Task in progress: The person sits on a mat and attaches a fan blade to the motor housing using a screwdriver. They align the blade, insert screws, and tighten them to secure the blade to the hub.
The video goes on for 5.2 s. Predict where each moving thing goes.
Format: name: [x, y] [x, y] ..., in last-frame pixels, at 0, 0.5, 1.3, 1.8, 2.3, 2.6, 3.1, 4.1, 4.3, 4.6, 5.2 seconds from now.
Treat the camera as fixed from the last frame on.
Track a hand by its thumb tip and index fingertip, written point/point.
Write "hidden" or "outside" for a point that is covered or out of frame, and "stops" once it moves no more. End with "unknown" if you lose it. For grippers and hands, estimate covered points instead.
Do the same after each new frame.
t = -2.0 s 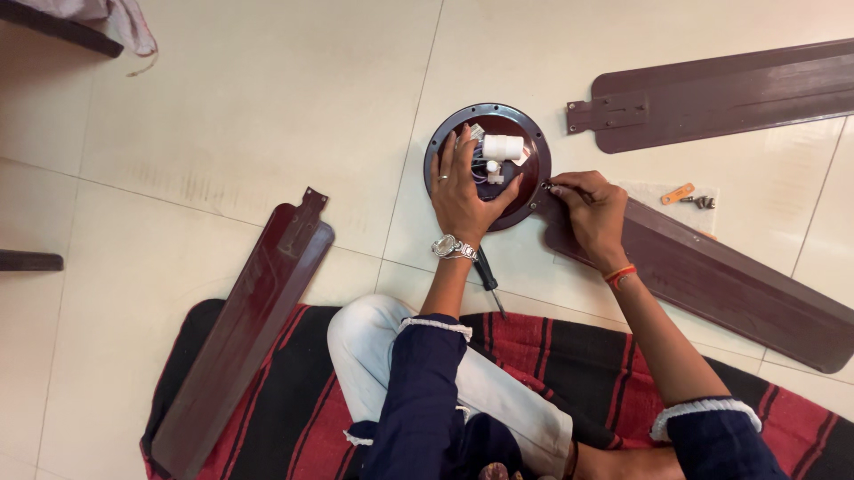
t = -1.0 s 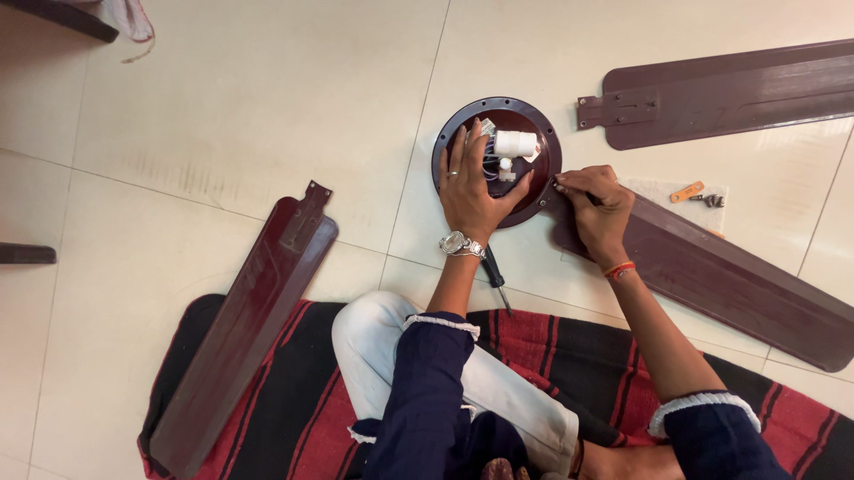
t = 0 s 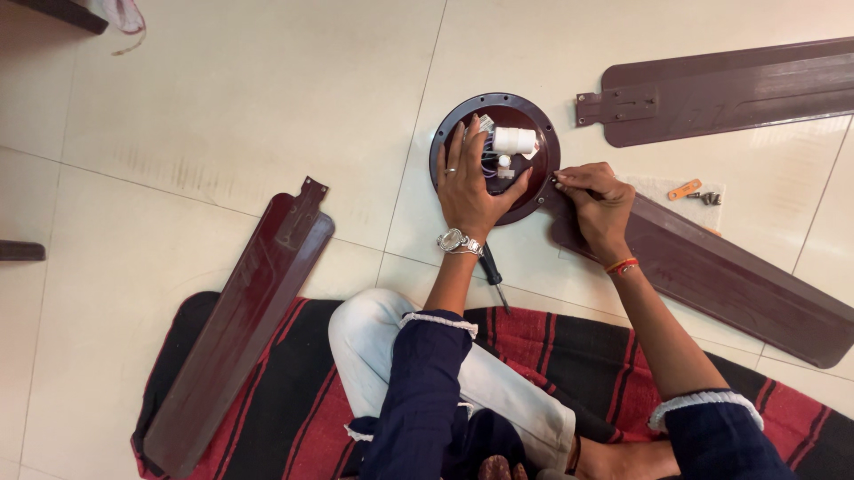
right hand: [563, 185]/[559, 176] [561, 187]/[558, 179] [545, 191]/[565, 178] [547, 192]/[559, 171] [555, 188]/[559, 180] [550, 191]/[560, 181] [553, 191]/[555, 181] [550, 183]/[568, 185] [554, 182]/[557, 172] [552, 196]/[558, 177] [492, 285]/[500, 267]

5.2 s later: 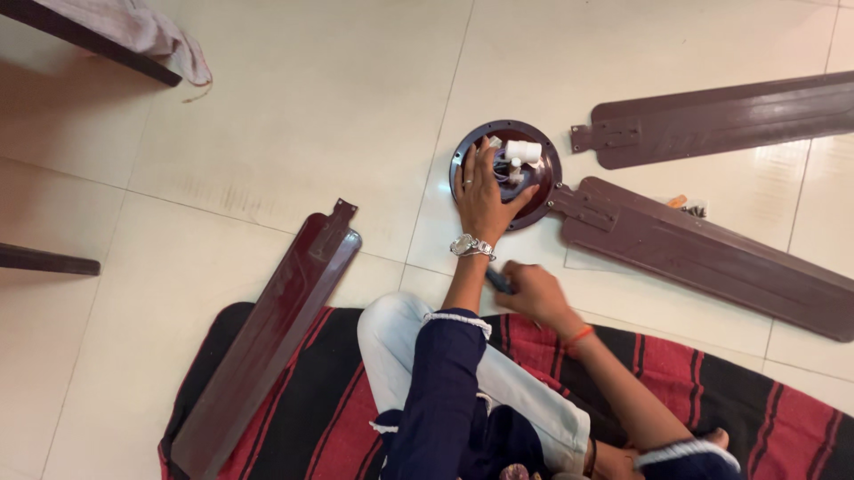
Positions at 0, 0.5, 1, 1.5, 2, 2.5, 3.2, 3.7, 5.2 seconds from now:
black-handled screwdriver: [504, 284] [607, 167] [594, 165] [592, 166] [583, 163] [573, 157] [577, 160] [583, 146] [583, 160]
left hand: [537, 188]/[495, 143] [538, 191]/[495, 146] [538, 190]/[493, 145] [539, 189]/[493, 144] [538, 187]/[493, 143] [538, 188]/[494, 141] [553, 194]/[517, 135] [601, 156]/[596, 137] [591, 173]/[596, 145]
right hand: [501, 291]/[508, 274] [608, 168]/[655, 123] [593, 167]/[625, 118] [590, 169]/[621, 118] [592, 168]/[593, 121] [586, 159]/[566, 135] [561, 152]/[603, 166] [614, 150]/[598, 119] [591, 167]/[592, 140]

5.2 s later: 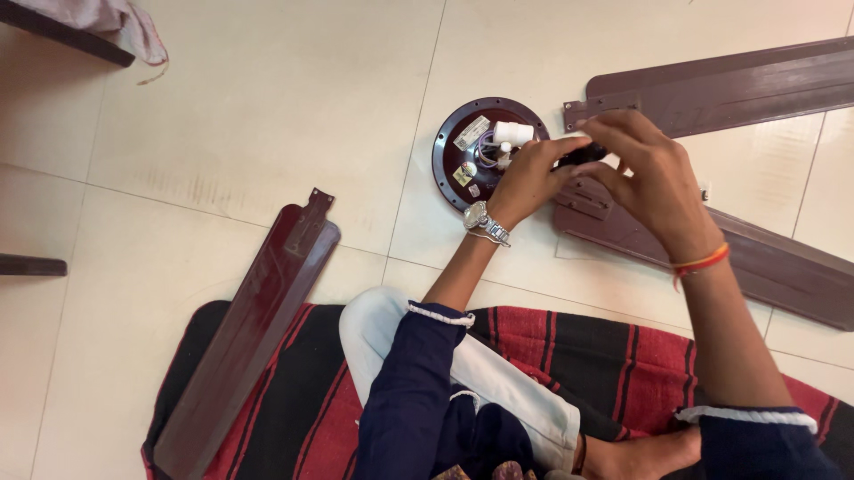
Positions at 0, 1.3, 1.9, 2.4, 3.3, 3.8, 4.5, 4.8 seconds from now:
black-handled screwdriver: [576, 156] [581, 163] [571, 171] [575, 168] [582, 197] [558, 191] [573, 191] [560, 191]
left hand: [586, 168]/[591, 136] [528, 156]/[486, 116] stops
right hand: [585, 165]/[587, 135] [589, 170]/[601, 158] [588, 166]/[604, 179] [573, 179]/[603, 174] [586, 210]/[577, 184] [572, 195]/[581, 198] [567, 202]/[590, 187] [565, 195]/[560, 182]

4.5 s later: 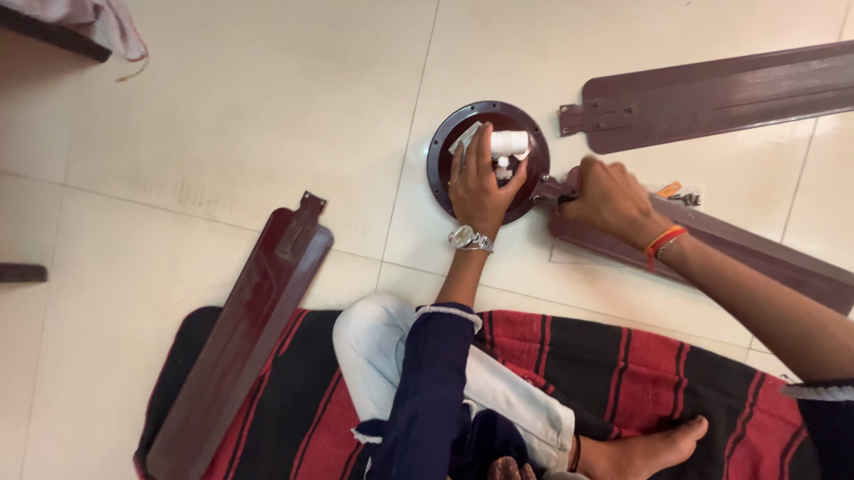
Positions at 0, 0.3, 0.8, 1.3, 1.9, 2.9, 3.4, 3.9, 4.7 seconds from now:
black-handled screwdriver: [567, 199] [555, 200] [545, 199] [556, 201] hidden [563, 200] [572, 175] [563, 179] [561, 182]
right hand: [561, 210]/[583, 195] [559, 204]/[555, 191] [549, 206]/[547, 202] [558, 208]/[558, 198] [551, 205]/[567, 207] [563, 208]/[575, 202] [585, 174]/[593, 180] [581, 176]/[586, 178] [576, 187]/[569, 181]

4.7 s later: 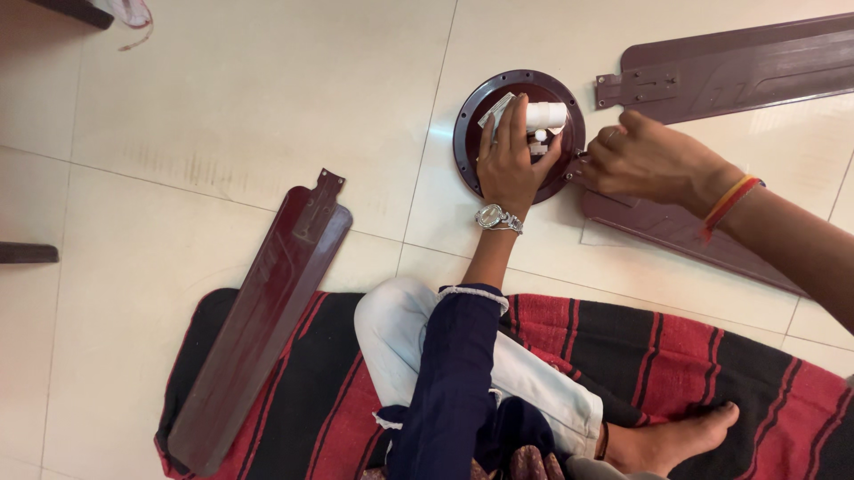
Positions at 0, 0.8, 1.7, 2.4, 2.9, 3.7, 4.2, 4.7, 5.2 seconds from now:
black-handled screwdriver: [594, 159] [588, 176] [651, 290] [644, 292] [706, 266] [806, 122] [767, 126] [718, 277] [709, 292]
round maroon fan motor housing: [519, 137] [519, 137] [513, 153] [509, 158] [512, 152] [519, 142] [513, 147] [518, 141] [517, 141]
maroon fan blade: [729, 243] [729, 243] [729, 243] [729, 243] [729, 243] [835, 64] [778, 75] [820, 91] [807, 88]
left hand: [558, 132]/[521, 95] [557, 133]/[521, 96] [539, 158]/[501, 100] [535, 160]/[492, 103] [536, 159]/[495, 99] [548, 157]/[482, 109] [546, 164]/[486, 111] [546, 159]/[490, 101] [524, 167]/[491, 96]
right hand: [610, 164]/[603, 157] [598, 171]/[596, 162] [642, 290]/[655, 277] [638, 295]/[650, 292] [687, 267]/[686, 263] [804, 112]/[786, 114] [752, 129]/[742, 133] [706, 279]/[720, 270] [701, 300]/[717, 291]

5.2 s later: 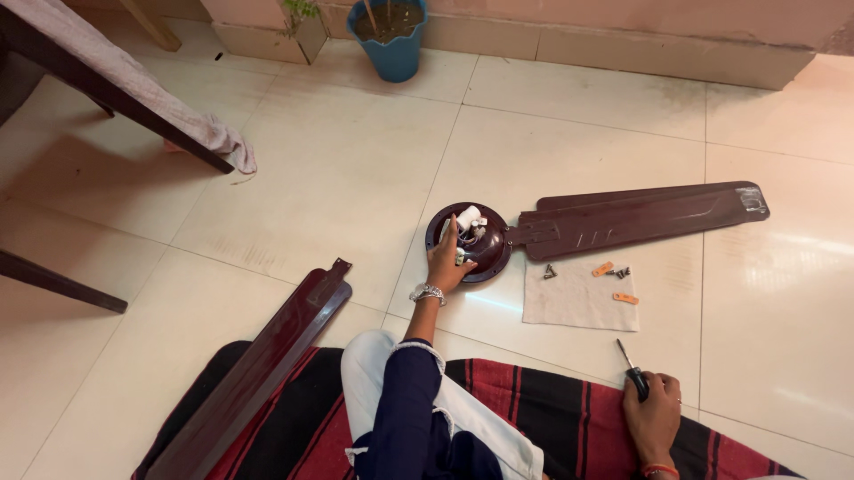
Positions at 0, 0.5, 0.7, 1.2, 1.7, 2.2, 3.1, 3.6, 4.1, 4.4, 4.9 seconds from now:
black-handled screwdriver: [634, 372] [631, 368] [644, 371] [644, 371] [644, 371] [644, 371] [641, 378] [680, 369] [642, 345] [617, 329] [567, 297]
small metal screw: [550, 272] [550, 272] [550, 272] [532, 265] [511, 257] [488, 245] [502, 273] stops
left hand: [477, 265]/[450, 214] [475, 268]/[450, 219] [474, 270]/[449, 221] [473, 269]/[448, 220] [473, 258]/[460, 215] [472, 255]/[460, 213] [465, 279]/[444, 247] [470, 299]/[443, 264] [465, 318]/[436, 284] [478, 326]/[441, 296] [484, 326]/[471, 310]
right hand: [629, 379]/[643, 374] [617, 374]/[635, 359] [577, 340]/[582, 323] [553, 292]/[541, 282] [525, 274]/[522, 265] [506, 271]/[504, 264] [620, 390]/[650, 370] [653, 378]/[666, 362] [666, 394]/[677, 380] [695, 391]/[706, 376] [574, 306]/[575, 288]

